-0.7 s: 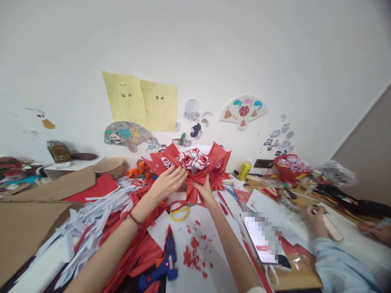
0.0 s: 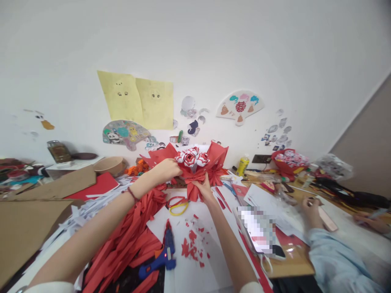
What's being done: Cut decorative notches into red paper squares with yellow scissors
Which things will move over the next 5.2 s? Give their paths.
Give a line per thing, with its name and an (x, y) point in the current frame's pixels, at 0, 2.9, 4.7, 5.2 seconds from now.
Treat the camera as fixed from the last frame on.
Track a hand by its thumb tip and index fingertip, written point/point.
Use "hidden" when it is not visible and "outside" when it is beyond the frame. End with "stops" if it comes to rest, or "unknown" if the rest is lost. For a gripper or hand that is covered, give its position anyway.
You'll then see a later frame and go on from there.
red and white paper flower bouquet: (195, 164) (199, 167) (202, 171) (203, 172)
left hand: (178, 173)/(175, 176) (192, 179)/(189, 180) (191, 175)/(188, 173) (194, 176)/(190, 174)
right hand: (194, 180)/(199, 166) (276, 186)/(269, 180) (210, 172)/(212, 170) (219, 176)/(219, 172)

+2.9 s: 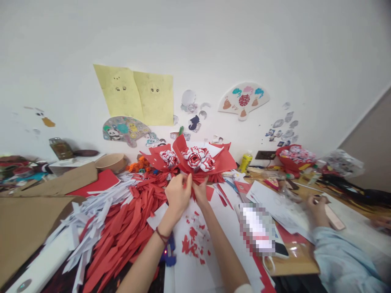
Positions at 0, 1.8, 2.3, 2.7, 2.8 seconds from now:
right hand: (282, 184)/(275, 177) (211, 169)/(214, 166) (221, 173)/(221, 169) (296, 181)/(290, 175) (299, 181)/(293, 174)

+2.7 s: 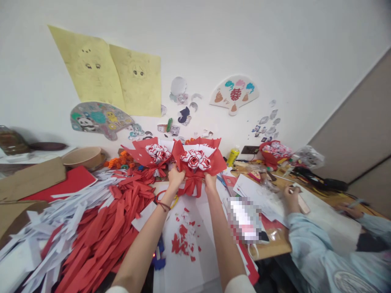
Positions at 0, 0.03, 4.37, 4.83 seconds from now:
right hand: (283, 177)/(277, 170) (286, 176)/(280, 170) (208, 174)/(213, 169) (208, 173)/(214, 168)

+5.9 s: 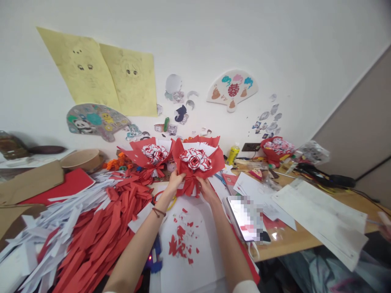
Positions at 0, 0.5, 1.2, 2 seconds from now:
red and white paper flower bouquet: (195, 164) (185, 150) (165, 143) (183, 147)
right hand: (197, 175)/(196, 171) (188, 161)/(189, 155) (164, 166)/(174, 149) (179, 162)/(183, 152)

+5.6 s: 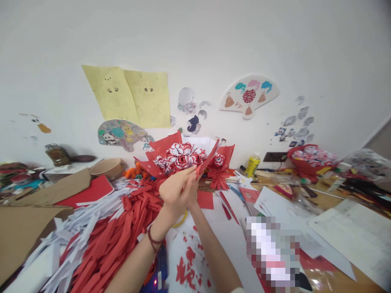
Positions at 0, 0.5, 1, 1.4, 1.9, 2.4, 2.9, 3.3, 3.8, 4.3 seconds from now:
red and white paper flower bouquet: (185, 160) (184, 160) (188, 162) (191, 162) (199, 161) (201, 161) (199, 159) (197, 158) (194, 162) (195, 161)
left hand: (194, 177)/(198, 172) (199, 175)/(200, 171) (169, 163)/(162, 153) (164, 149)/(155, 147) (166, 160)/(165, 155) (162, 158)/(173, 155) (159, 160)/(166, 159) (160, 160)/(171, 150) (162, 165)/(168, 163) unknown

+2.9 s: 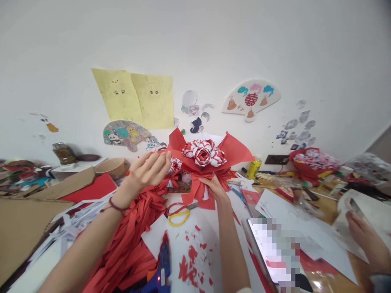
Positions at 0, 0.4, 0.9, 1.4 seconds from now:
left hand: (166, 159)/(173, 159) (166, 160)/(177, 151) (168, 164)/(174, 163) unknown
right hand: (207, 173)/(200, 172) (209, 182)/(204, 169) (202, 175)/(198, 171) (200, 175)/(196, 171)

